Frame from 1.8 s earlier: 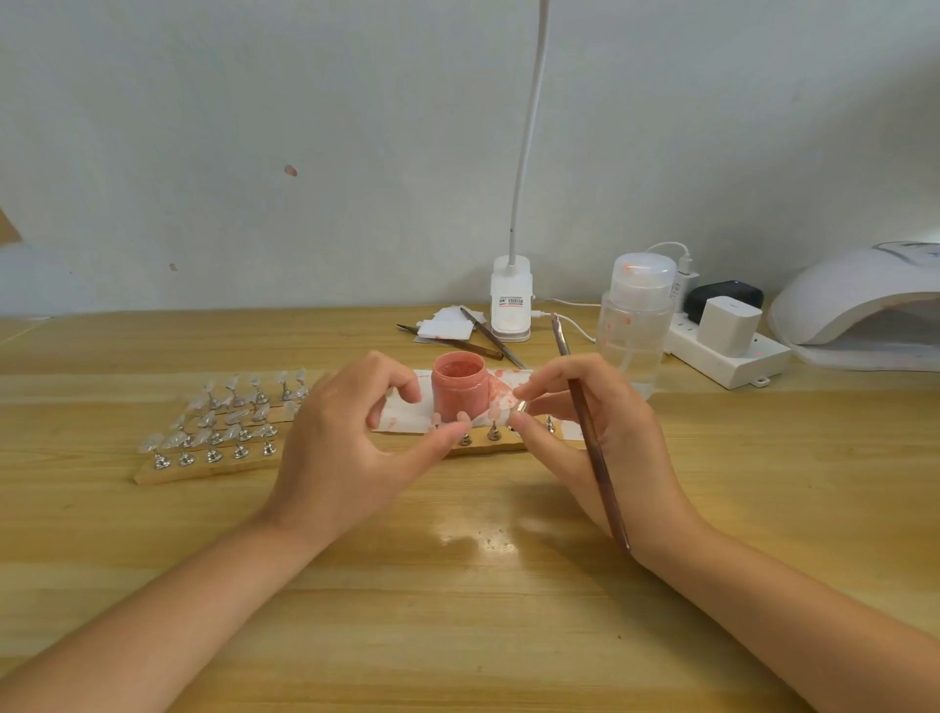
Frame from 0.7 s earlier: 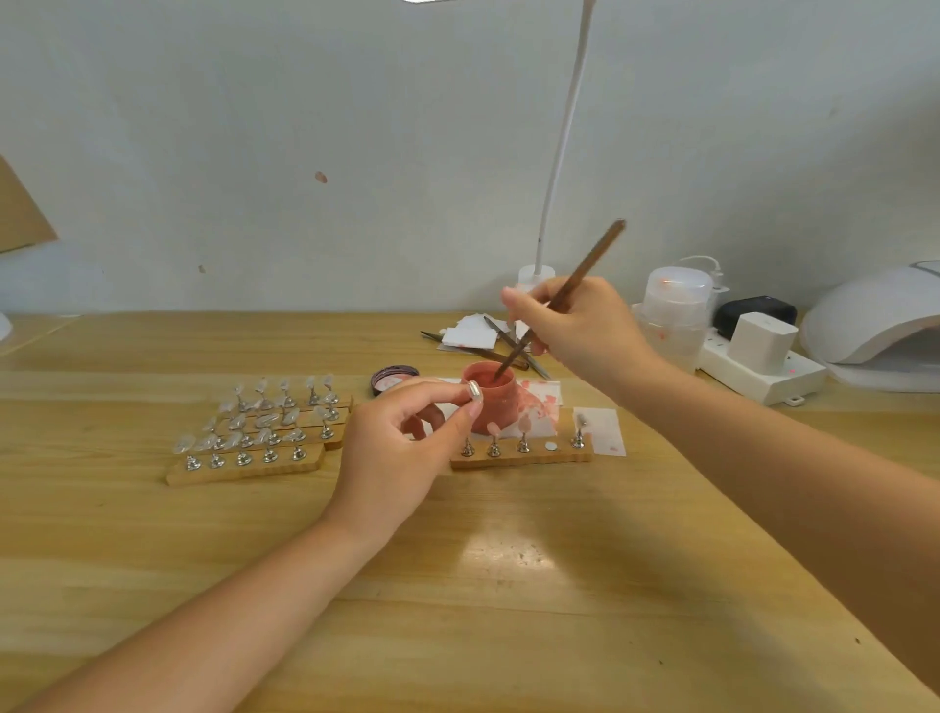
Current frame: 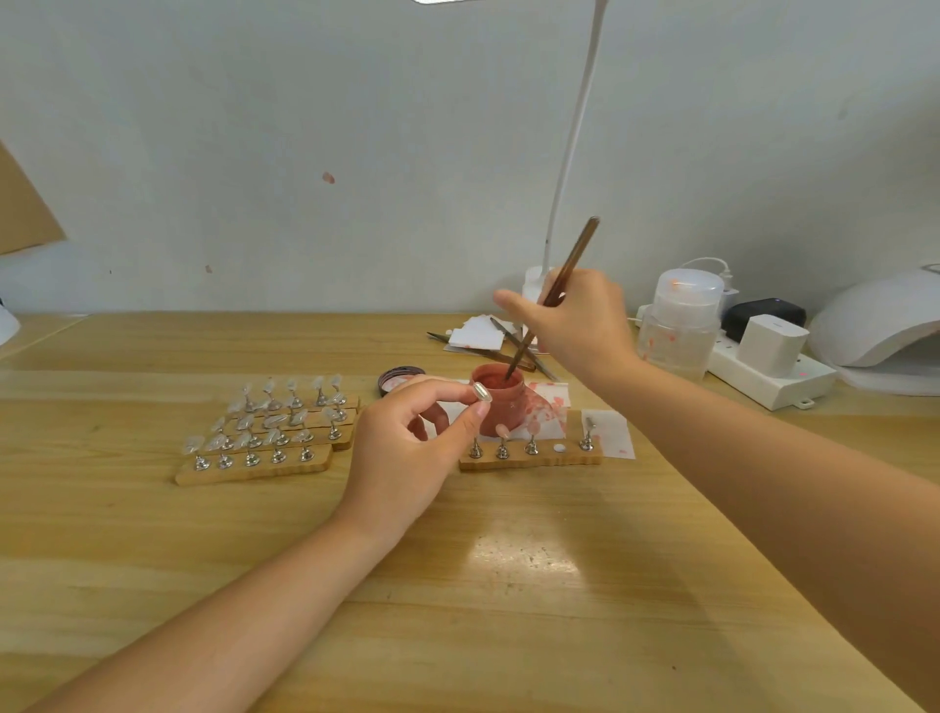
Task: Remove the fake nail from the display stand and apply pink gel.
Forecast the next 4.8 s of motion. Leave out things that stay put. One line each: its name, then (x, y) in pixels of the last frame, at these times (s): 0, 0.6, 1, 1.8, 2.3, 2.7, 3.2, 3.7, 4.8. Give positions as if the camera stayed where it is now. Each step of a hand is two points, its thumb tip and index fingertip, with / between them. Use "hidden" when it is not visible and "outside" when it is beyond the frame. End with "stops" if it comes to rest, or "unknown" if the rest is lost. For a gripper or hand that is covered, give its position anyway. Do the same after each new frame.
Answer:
brown-handled nail brush: (552, 297) (627, 290) (692, 470) (691, 504) (692, 500) (691, 493) (694, 496) (693, 496) (717, 491)
fake nail on metal holder: (480, 393) (494, 401) (528, 444) (534, 461) stops
left hand: (484, 402)/(491, 399) (491, 414)/(499, 411) (524, 455)/(540, 436) (524, 474)/(548, 462) (523, 472)/(548, 461) (521, 470)/(548, 457) (520, 468)/(547, 456) (521, 470)/(547, 451) (535, 471)/(538, 466)
right hand: (494, 284)/(541, 318) (579, 249)/(588, 305) (589, 406)/(581, 431) (606, 426)/(559, 473) (619, 423)/(562, 472) (623, 417)/(563, 458) (619, 415)/(562, 462) (622, 421)/(562, 467) (651, 410)/(583, 459)

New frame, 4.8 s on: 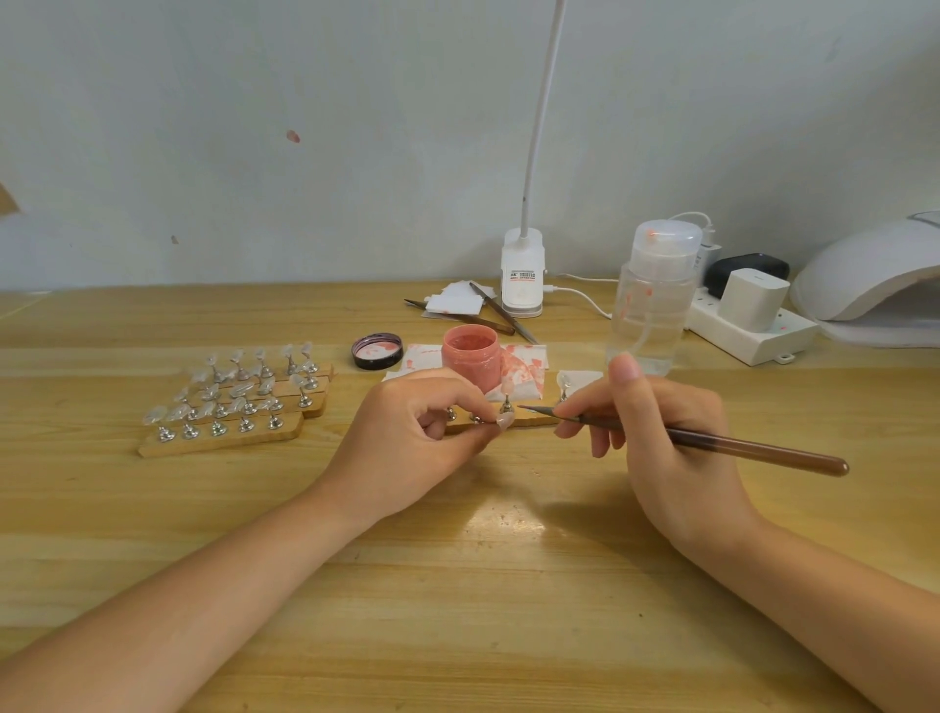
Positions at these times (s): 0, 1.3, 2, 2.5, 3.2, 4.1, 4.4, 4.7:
brown-handled nail brush: (684, 438) (690, 442) (653, 447) (651, 447) (653, 452) (660, 454) (653, 455) (649, 447)
right hand: (617, 358)/(551, 413) (619, 366)/(547, 438) (582, 372)/(530, 419) (582, 372)/(527, 423) (582, 376)/(528, 428) (585, 381)/(527, 442) (577, 386)/(519, 442) (577, 373)/(525, 422)

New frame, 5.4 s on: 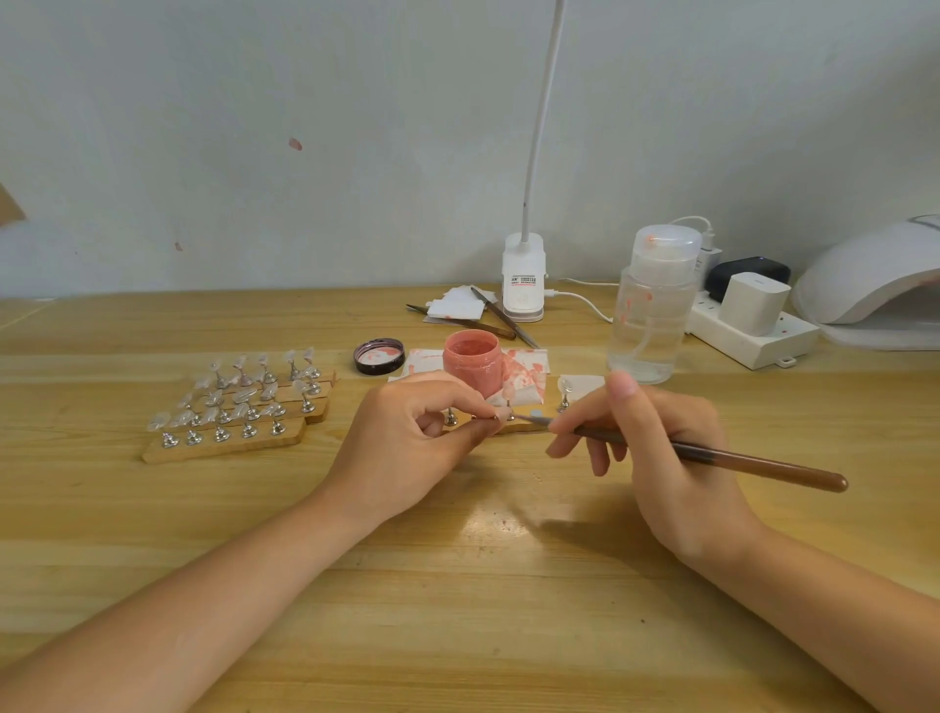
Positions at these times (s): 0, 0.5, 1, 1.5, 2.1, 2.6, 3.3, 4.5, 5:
brown-handled nail brush: (679, 450) (660, 456) (664, 453) (678, 456) (650, 452) (661, 448) (656, 447) (664, 444) (669, 439)
right hand: (608, 372)/(542, 432) (587, 378)/(527, 430) (594, 379)/(529, 438) (604, 379)/(539, 446) (583, 381)/(524, 438) (578, 372)/(534, 447) (581, 378)/(532, 444) (588, 378)/(540, 451) (594, 373)/(546, 452)

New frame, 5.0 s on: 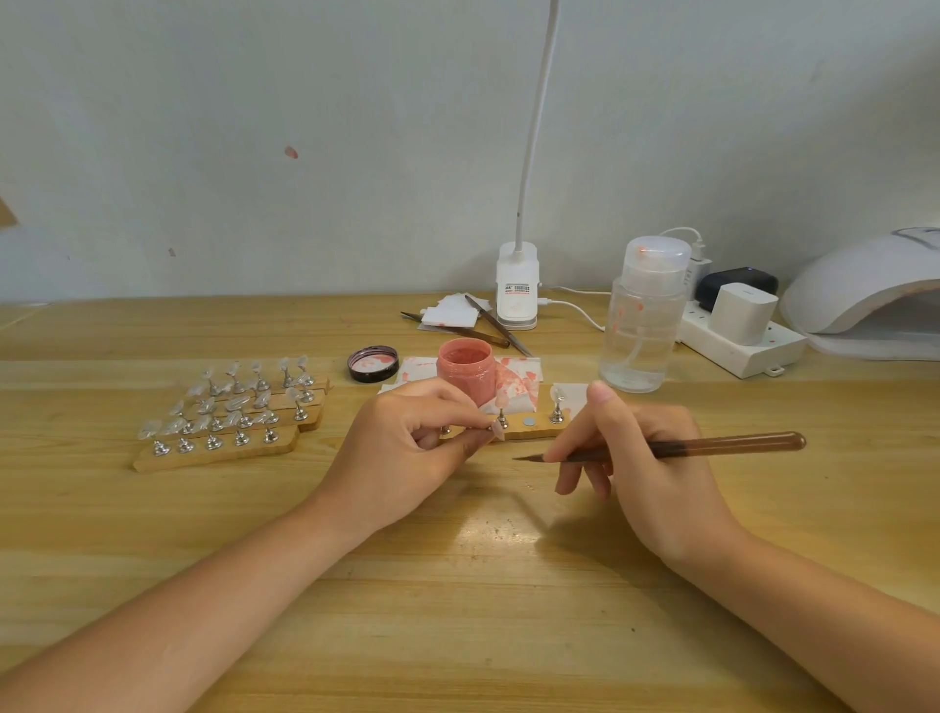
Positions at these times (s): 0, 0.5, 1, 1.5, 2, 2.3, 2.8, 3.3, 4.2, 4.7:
brown-handled nail brush: (658, 448) (646, 468) (648, 469) (653, 464) (629, 442) (592, 457) (604, 447) (614, 412) (599, 421) (613, 417)
fake nail on metal holder: (495, 431) (491, 431) (491, 429) (492, 430) (500, 435) (502, 437) (509, 433) (541, 398) (534, 419) (533, 418)
left hand: (491, 435)/(512, 422) (491, 433)/(495, 432) (490, 436)/(495, 434) (490, 436)/(496, 434) (505, 444)/(517, 420) (501, 447)/(523, 411) (499, 438)/(501, 432) (467, 435)/(451, 383) (467, 441)/(447, 404) (468, 440)/(447, 403)
right hand: (585, 383)/(538, 461) (573, 400)/(520, 460) (577, 402)/(521, 467) (580, 399)/(526, 461) (558, 383)/(537, 357) (494, 458)/(499, 393) (510, 440)/(520, 394) (538, 401)/(549, 366) (529, 420)/(529, 381) (538, 420)/(541, 375)

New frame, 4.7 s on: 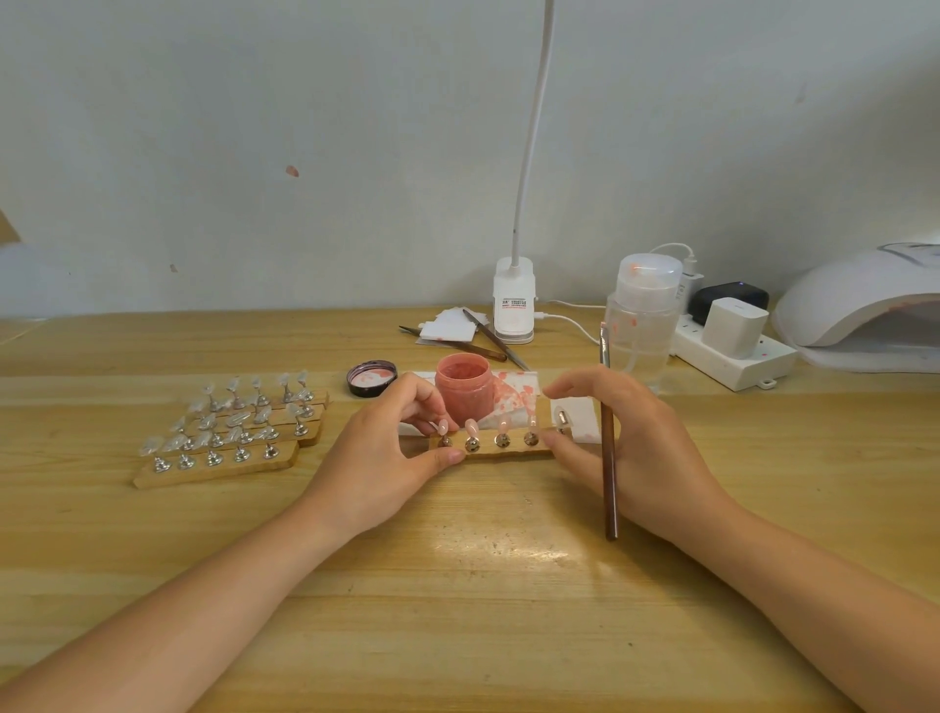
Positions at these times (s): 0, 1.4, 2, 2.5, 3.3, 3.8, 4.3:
brown-handled nail brush: (608, 432) (606, 455) (594, 466) (661, 374) (487, 316) (548, 289) (603, 292)
fake nail on metal holder: (562, 425) (537, 432) (507, 437) (450, 394) (440, 381) (452, 391) (473, 417)
left hand: (466, 455)/(446, 419) (490, 444)/(441, 398) (515, 459)/(506, 448) (460, 415)/(475, 409) (452, 396)/(467, 388) (454, 412)/(469, 395) (474, 429)/(485, 415)
right hand: (535, 435)/(538, 391) (523, 453)/(529, 400) (498, 468)/(510, 411) (637, 304)/(533, 339) (426, 319)/(471, 349) (496, 265)/(522, 309) (553, 229)/(536, 295)

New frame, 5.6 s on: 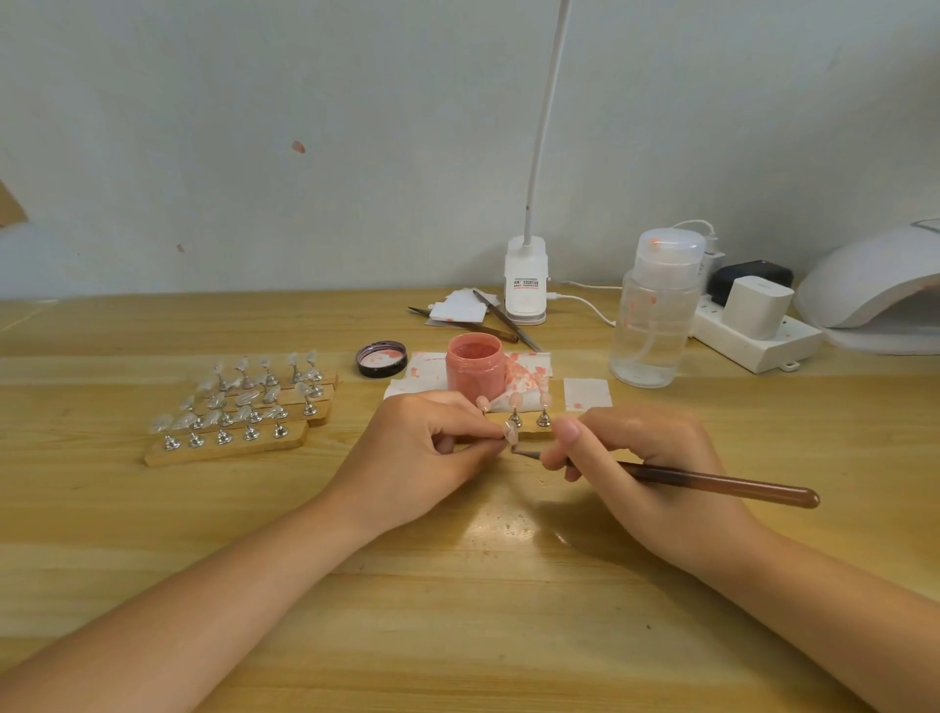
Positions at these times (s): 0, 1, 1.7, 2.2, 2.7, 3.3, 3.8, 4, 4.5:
right hand: (558, 413)/(537, 462) (573, 403)/(542, 450) (549, 402)/(538, 445) (565, 408)/(544, 464) (534, 417)/(525, 452) (537, 416)/(531, 455) (570, 403)/(543, 456) (569, 407)/(543, 466) (555, 400)/(538, 446)

